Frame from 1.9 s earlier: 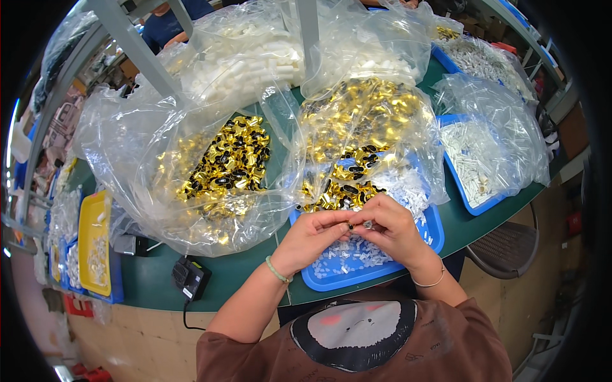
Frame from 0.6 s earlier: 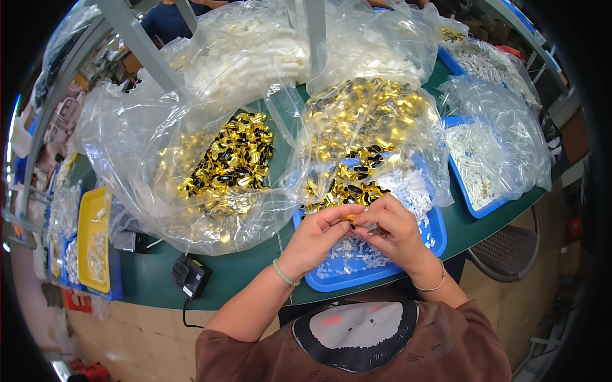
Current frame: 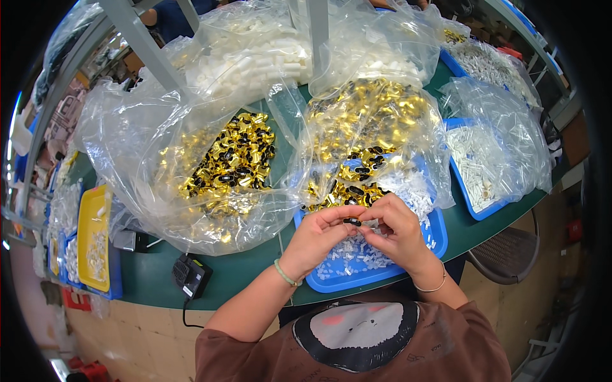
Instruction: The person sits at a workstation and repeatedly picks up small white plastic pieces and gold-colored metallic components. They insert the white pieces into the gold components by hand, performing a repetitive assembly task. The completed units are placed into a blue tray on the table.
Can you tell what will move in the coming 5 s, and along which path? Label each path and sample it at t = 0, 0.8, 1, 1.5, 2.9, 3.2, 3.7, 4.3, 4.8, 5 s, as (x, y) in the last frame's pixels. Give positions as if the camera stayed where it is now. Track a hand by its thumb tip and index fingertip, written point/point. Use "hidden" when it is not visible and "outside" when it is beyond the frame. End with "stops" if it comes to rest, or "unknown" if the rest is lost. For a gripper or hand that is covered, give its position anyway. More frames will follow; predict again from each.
gold and black metallic shell: (352, 222) (346, 208) (343, 203) (343, 204) (351, 210) (352, 212) (350, 209) hidden hidden hidden
gold and black metallic shell: hidden hidden hidden hidden hidden hidden hidden hidden (330, 219) (343, 211)
metal tweezers: (377, 224) (379, 225) (379, 226) (381, 226) (384, 201) (384, 204) (382, 203) (382, 214) (381, 223) (381, 227)
small white plastic insert: hidden (354, 258) (348, 261) (359, 226) hidden hidden hidden hidden hidden hidden
small white plastic insert: hidden hidden hidden hidden hidden hidden hidden (352, 251) (350, 252) (351, 222)
left hand: (351, 226)/(362, 210) (338, 204)/(350, 196) (335, 202)/(346, 192) (336, 206)/(345, 194) (346, 215)/(351, 201) (347, 216)/(352, 203) (341, 211)/(347, 197) (321, 227)/(330, 212) (326, 229)/(333, 215) (340, 216)/(344, 202)
right hand: (364, 233)/(364, 219) (362, 263)/(361, 255) (356, 266)/(357, 259) (363, 233)/(364, 225) (365, 216)/(362, 210) (365, 214)/(361, 212) (364, 212)/(358, 209) (359, 257)/(357, 248) (358, 255)/(357, 248) (362, 233)/(360, 226)

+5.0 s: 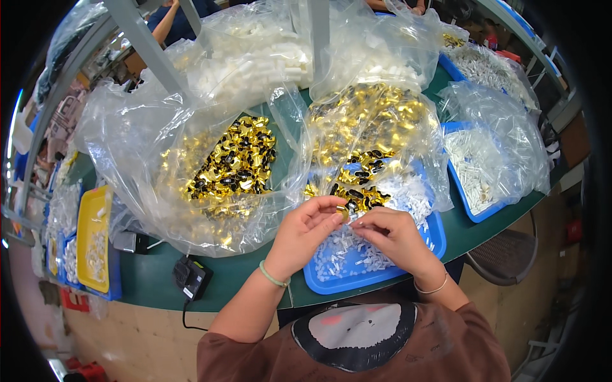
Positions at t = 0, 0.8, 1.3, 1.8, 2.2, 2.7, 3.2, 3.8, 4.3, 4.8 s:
gold and black metallic shell: (342, 214) (352, 215) (353, 213) (353, 214) (354, 217) (355, 218) (354, 217) (340, 206) (337, 205) (345, 207)
metal tweezers: (380, 229) (381, 210) (381, 208) (380, 206) (381, 206) (380, 204) (381, 207) hidden hidden (390, 218)
small white plastic insert: hidden hidden hidden hidden hidden hidden hidden hidden (364, 227) (363, 212)
right hand: (361, 236)/(359, 228) (366, 218)/(365, 220) (366, 217)/(364, 215) (366, 215)/(368, 221) (366, 216)/(364, 219) (366, 217)/(364, 220) (363, 217)/(364, 221) (370, 234)/(368, 223) (370, 230)/(368, 223) (371, 220)/(370, 212)

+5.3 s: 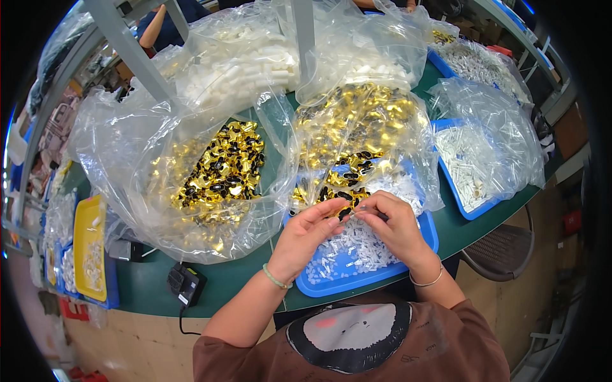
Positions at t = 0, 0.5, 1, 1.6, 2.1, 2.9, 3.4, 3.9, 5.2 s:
metal tweezers: (381, 216) (371, 220) (376, 220) (377, 219) (377, 218) (380, 219) (376, 228) (368, 220) (364, 213)
small white plastic insert: hidden hidden hidden (355, 223) (351, 216) (354, 214) (349, 219) (346, 216) (340, 218)
left hand: (336, 219)/(341, 200) (336, 219)/(344, 208) (330, 216)/(339, 200) (328, 217)/(339, 204) (326, 211)/(339, 206) (334, 221)/(341, 207) (337, 226)/(344, 209) stops
right hand: (360, 217)/(362, 210) (356, 220)/(356, 212) (364, 222)/(359, 210) (363, 228)/(361, 220) (362, 224)/(361, 214) (366, 219)/(365, 211) (356, 227)/(356, 220) (355, 223)/(357, 220) (348, 224)/(350, 212)

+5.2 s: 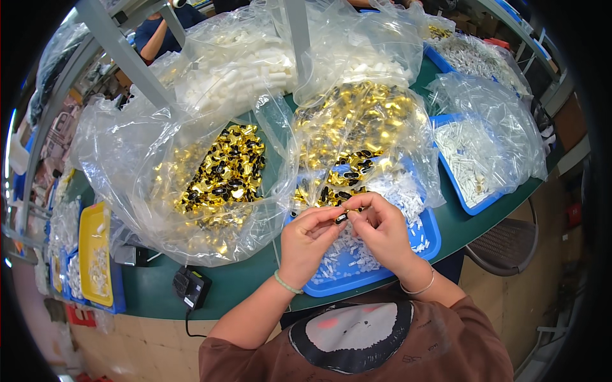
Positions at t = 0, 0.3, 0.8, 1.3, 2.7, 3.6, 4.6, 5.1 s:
gold and black metallic shell: (341, 218) (339, 218) (337, 224) (336, 229) (333, 223) (332, 243) (331, 218) (323, 230)
metal tweezers: (365, 212) (369, 226) (364, 232) (358, 236) hidden (411, 215) (413, 211) (418, 204)
small white plastic insert: (341, 218) (339, 217) hidden hidden hidden (359, 233) (376, 197) (382, 194)
left hand: (339, 227)/(341, 209) (336, 226)/(341, 210) (336, 227)/(341, 213) (333, 228)/(339, 219) (334, 226)/(338, 210) (358, 241)/(360, 226) (334, 230)/(337, 211) (330, 240)/(332, 224)
right hand: (349, 223)/(351, 211) (351, 224)/(345, 209) (349, 232)/(342, 217) (345, 239)/(338, 221) (358, 229)/(345, 218) (417, 192)/(399, 193) (378, 202)/(378, 194) (391, 195)/(385, 190)

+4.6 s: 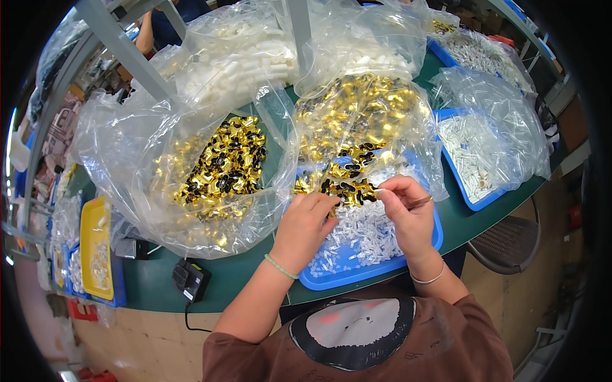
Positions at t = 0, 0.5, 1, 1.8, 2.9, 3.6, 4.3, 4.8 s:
gold and black metallic shell: (332, 211) (324, 223) (344, 209) (349, 206) (350, 210) (344, 212) (337, 207) (336, 205)
metal tweezers: (415, 204) (420, 197) (381, 234) (381, 222) (375, 220) (375, 227) (410, 217) (379, 220)
small white plastic insert: (378, 190) (384, 187) (344, 220) hidden hidden hidden hidden hidden
left hand: (335, 222)/(338, 204) (331, 233)/(332, 217) (332, 209)/(342, 196) (339, 212)/(347, 197) (344, 215)/(350, 199) (341, 216)/(350, 204) (332, 208)/(339, 194) (332, 208)/(335, 192)
right hand: (379, 195)/(380, 186) (393, 188)/(387, 183) (352, 226)/(354, 219) (357, 210)/(360, 205) (357, 211)/(362, 202) (353, 219)/(347, 204) (423, 196)/(400, 216) (365, 224)/(368, 215)

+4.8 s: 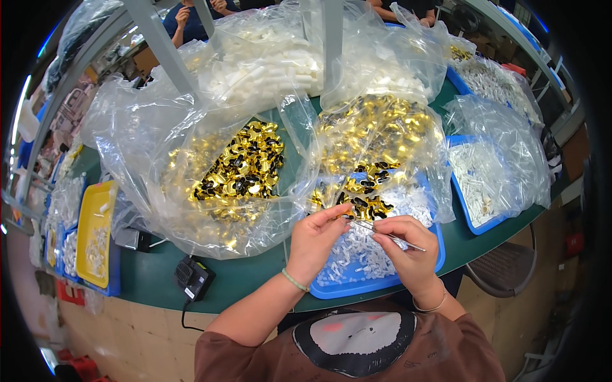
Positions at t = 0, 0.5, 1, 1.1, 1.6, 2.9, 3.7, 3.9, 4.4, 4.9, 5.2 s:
metal tweezers: (390, 236) (388, 235) (393, 229) (393, 228) (392, 227) (379, 243) (379, 249) (385, 255) (410, 252) (409, 251) hidden
right hand: (376, 238)/(380, 230) (374, 235)/(378, 228) (377, 229)/(381, 223) (377, 228)/(381, 222) (378, 227)/(382, 219) (367, 240)/(372, 235) (366, 246)/(370, 241) (370, 249)/(377, 244) (392, 229)/(387, 224) (390, 231)/(385, 225) (374, 226)/(375, 210)

